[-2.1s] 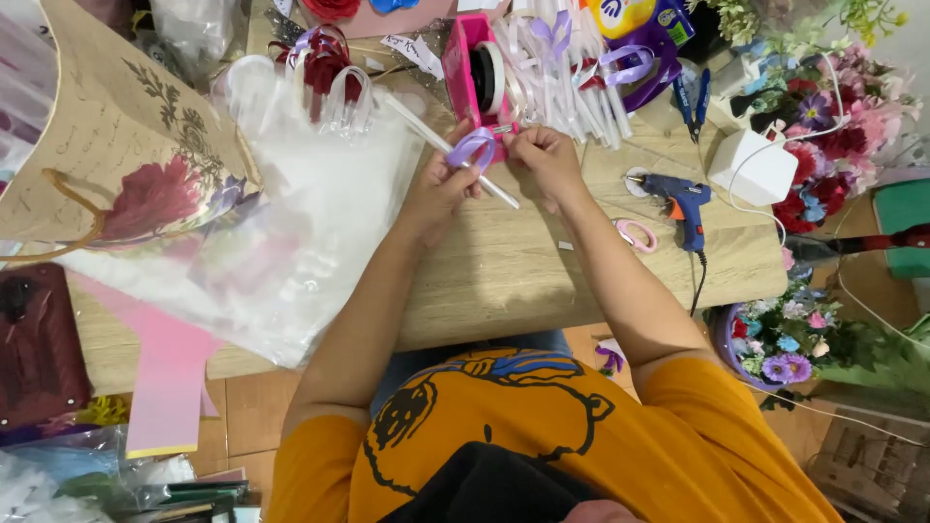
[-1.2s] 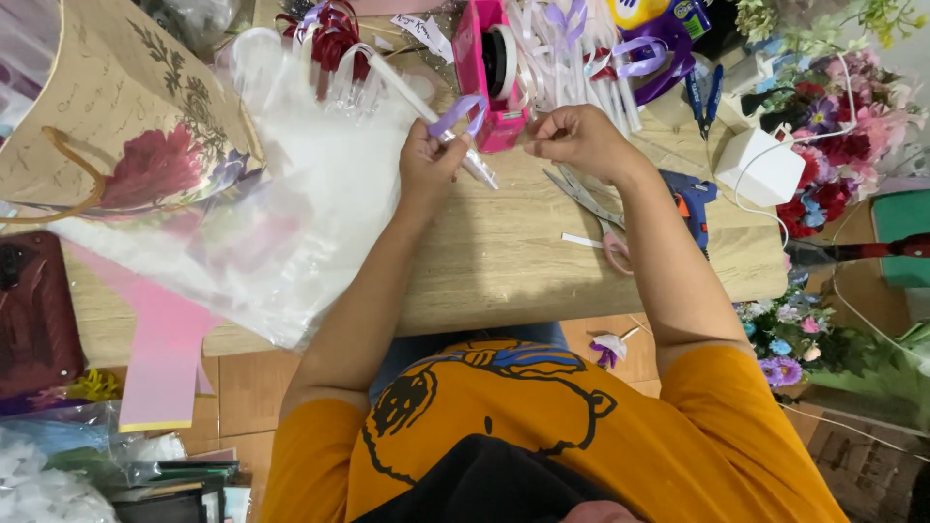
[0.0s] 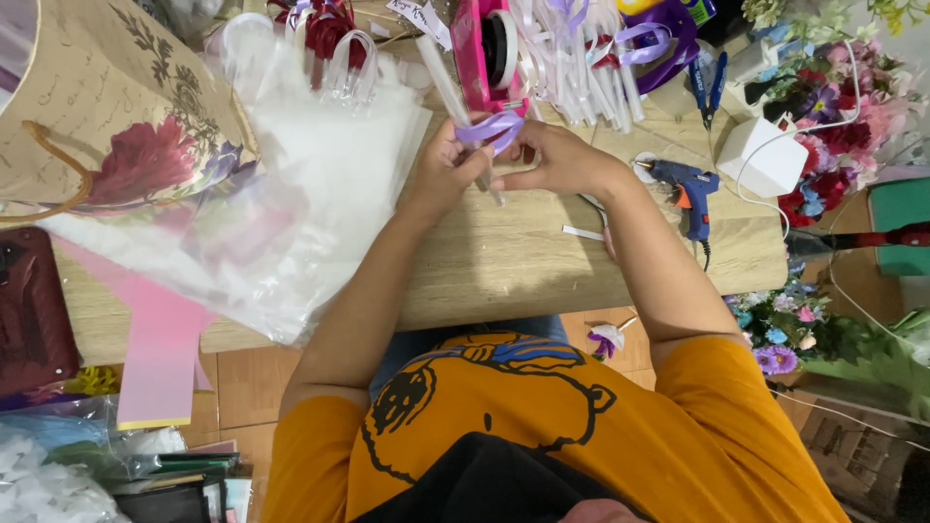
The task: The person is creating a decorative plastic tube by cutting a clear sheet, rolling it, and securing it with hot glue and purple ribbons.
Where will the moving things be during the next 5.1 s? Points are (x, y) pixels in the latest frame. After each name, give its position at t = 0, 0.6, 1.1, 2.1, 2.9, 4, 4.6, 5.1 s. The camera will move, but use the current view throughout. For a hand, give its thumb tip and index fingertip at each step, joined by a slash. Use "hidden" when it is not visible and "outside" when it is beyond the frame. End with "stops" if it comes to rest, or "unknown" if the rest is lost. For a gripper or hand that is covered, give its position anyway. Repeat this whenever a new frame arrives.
rolled plastic tube with purple ribbon: (462, 122) (434, 112) (438, 125) (443, 129) (460, 122) (584, 184) (609, 199) (591, 202)
left hand: (491, 150)/(483, 110) (471, 128)/(455, 93) (466, 146)/(461, 101) (468, 158)/(480, 100) (476, 133)/(462, 100) (526, 174)/(520, 153) (550, 197)/(539, 184) (505, 198)/(498, 186)
right hand: (492, 191)/(504, 161) (500, 164)/(508, 150) (503, 167)/(508, 165) (498, 191)/(484, 190) (511, 159)/(515, 140) (638, 218)/(641, 192) (668, 210)/(673, 209) (663, 230)/(694, 170)

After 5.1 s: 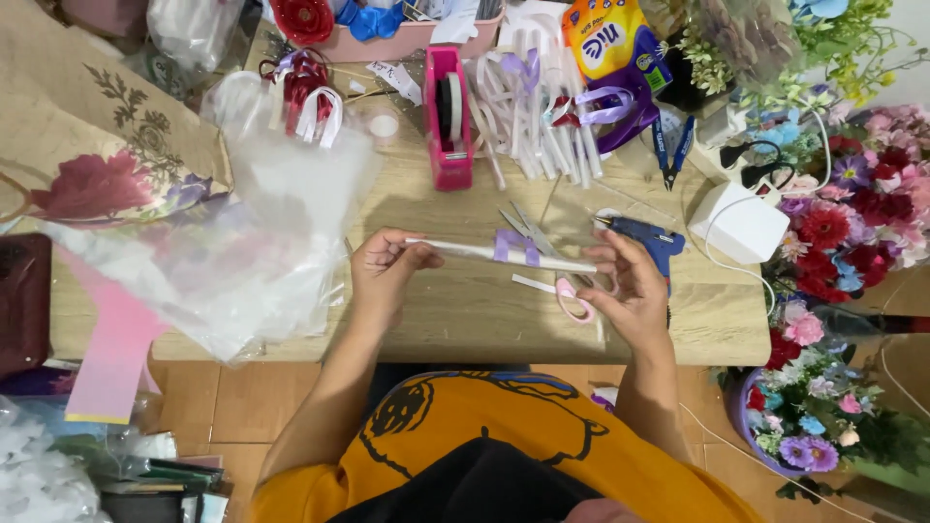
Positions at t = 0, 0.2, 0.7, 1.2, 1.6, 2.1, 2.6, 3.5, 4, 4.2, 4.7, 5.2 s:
rolled plastic tube with purple ribbon: (506, 256) (481, 250) (444, 243) (585, 89) (557, 91) (533, 107) hidden hidden hidden hidden hidden hidden
left hand: (426, 246)/(422, 234) (413, 254)/(397, 219) (372, 237)/(366, 227) (348, 204)/(351, 193) (349, 204)/(356, 197) (355, 213)/(362, 206) (370, 248)/(367, 234) (305, 273)/(302, 271) (292, 251)/(290, 253) (302, 243)/(298, 247) (323, 244)/(322, 250) (287, 262)/(285, 261)
right hand: (574, 290)/(605, 233) (556, 275)/(561, 259) (513, 258)/(520, 242) (607, 171)/(621, 163) (570, 138)/(569, 126) (535, 165)/(537, 143) (518, 213)/(516, 206) (493, 247)/(493, 242) (478, 248)/(476, 243) (473, 249)/(471, 243) (436, 266)/(431, 253) (334, 292)/(323, 254)

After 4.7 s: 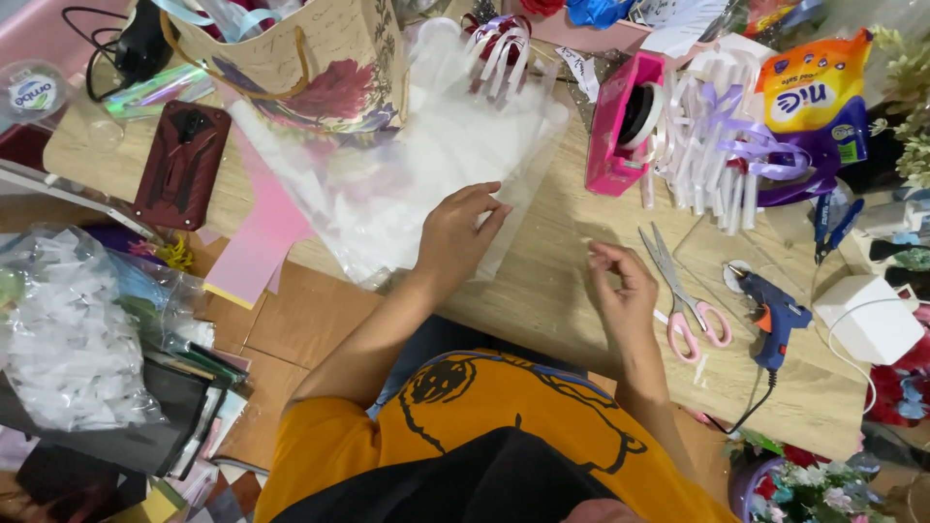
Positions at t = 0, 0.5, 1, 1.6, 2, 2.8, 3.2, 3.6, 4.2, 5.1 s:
clear plastic bag with white ribbon handle: (494, 167) (478, 167) (462, 178) (518, 250) (544, 274) (556, 257) (570, 262) (586, 260) (543, 227) (548, 197)
left hand: (506, 204)/(501, 210) (474, 211)/(468, 209) (467, 239)/(469, 234) (463, 212)/(452, 176) (423, 202)/(420, 161) (516, 214)/(508, 124) (529, 295)/(572, 166) (582, 207)/(601, 202) (504, 145)/(505, 102) (499, 129)/(483, 73)
right hand: (589, 259)/(591, 245) (484, 252)/(487, 213) (468, 242)/(469, 215) (580, 229)/(589, 199) (603, 237)/(605, 229) (622, 225)/(620, 221) (642, 226)/(642, 225) (643, 223)/(642, 220) (549, 307)/(556, 263) (558, 298)/(557, 292)

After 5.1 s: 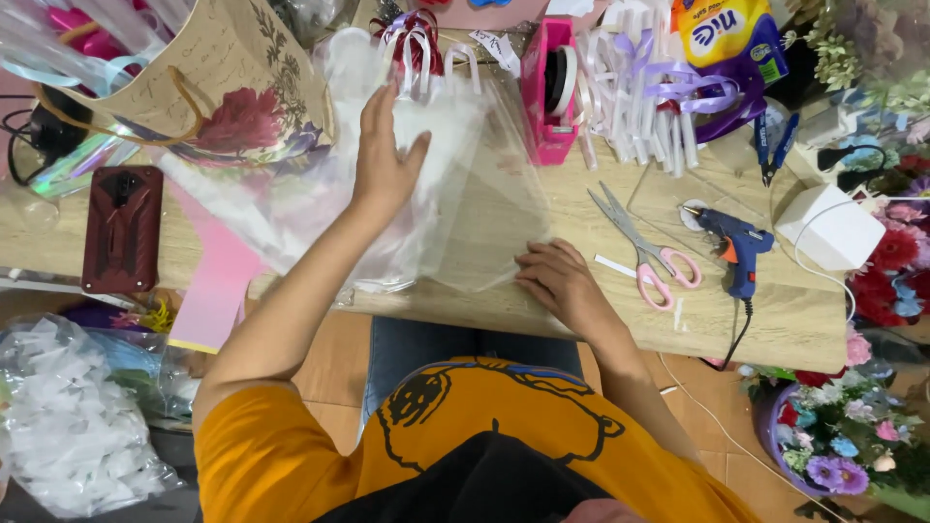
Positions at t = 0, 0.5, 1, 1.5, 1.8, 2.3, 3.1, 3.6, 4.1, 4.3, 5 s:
clear plastic bag with white ribbon handle: (487, 189) (484, 189) (485, 201) (485, 220) (488, 214) (495, 209) stops
left hand: (424, 133)/(394, 83) (469, 292)/(465, 283) (461, 306)/(457, 289) (440, 306)/(445, 299) (440, 303)/(447, 295) (443, 297)/(447, 293) (441, 299)/(448, 295) (441, 294)/(442, 294) (444, 273)/(443, 274) (450, 272)/(454, 276) (429, 270)/(446, 285)
right hand: (521, 284)/(519, 278) (534, 277)/(528, 271) (528, 281)/(527, 273) (524, 324)/(522, 302) (525, 317)/(523, 299) (544, 294)/(539, 290) (554, 297)/(551, 292) (553, 295)/(557, 288) (551, 294)/(560, 295) (550, 297)/(563, 297) (544, 306)/(541, 300)

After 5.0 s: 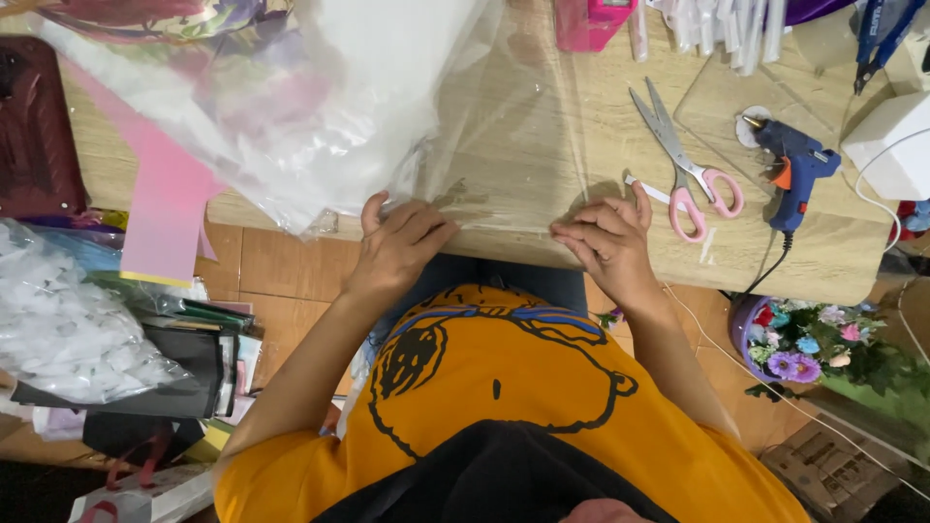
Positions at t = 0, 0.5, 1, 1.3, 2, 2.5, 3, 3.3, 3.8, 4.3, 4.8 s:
clear plastic bag with white ribbon handle: (516, 116) (514, 117) (519, 113) (520, 112) (520, 109) (518, 106) (526, 116) (526, 126) stops
left hand: (427, 206)/(448, 222) (437, 213)/(450, 229) (439, 222)/(461, 221) (440, 213)/(458, 217) (442, 203)/(451, 215) (452, 196)/(450, 208) (473, 207)/(474, 218) (477, 214)/(475, 220) (491, 224)/(494, 225) (491, 222)/(499, 222) (506, 208)/(508, 207)
right hand: (559, 235)/(556, 229) (560, 230)/(561, 226) (562, 233)/(563, 226) (562, 225)/(563, 221) (557, 219)/(559, 215) (544, 218)/(551, 208) (553, 222)/(554, 210) (547, 234)/(551, 228) (543, 240)/(548, 232) (544, 229)/(546, 220) (543, 209)/(541, 200)

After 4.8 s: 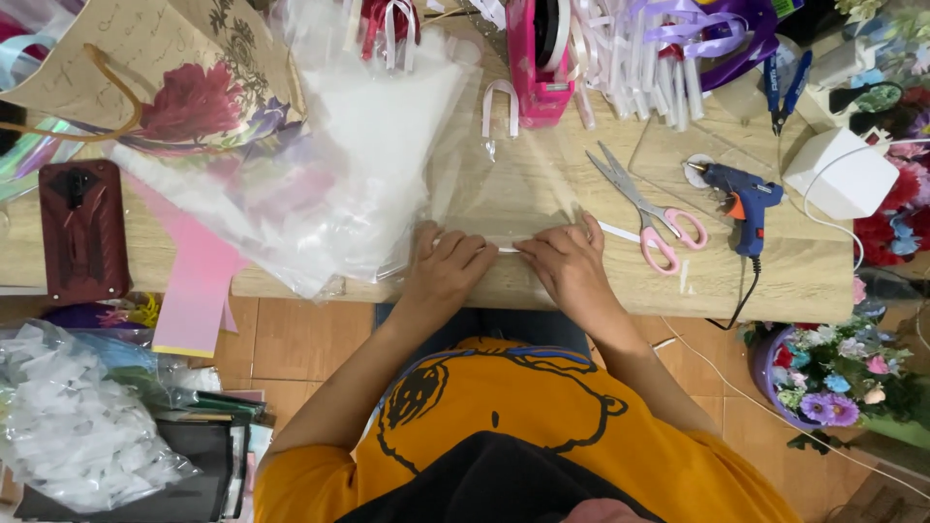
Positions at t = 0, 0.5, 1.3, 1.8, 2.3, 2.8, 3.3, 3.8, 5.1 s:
clear plastic bag with white ribbon handle: (500, 189) (500, 181) (499, 176) (516, 217) (522, 210) (523, 204) (522, 199) (520, 225) (510, 138)
left hand: (489, 253)/(492, 253) (487, 226)/(489, 225) (491, 223)/(496, 215) (512, 270)/(517, 268) (513, 245)/(523, 236) (514, 236)/(521, 218) (521, 231)/(525, 207) (517, 232)/(523, 230) (505, 154)/(509, 138)
right hand: (523, 252)/(520, 245) (510, 256)/(511, 234) (514, 231)/(509, 214) (530, 263)/(524, 255) (535, 254)/(530, 241) (541, 237)/(541, 224) (544, 221)/(544, 206) (542, 242)/(543, 234) (625, 117)/(619, 76)

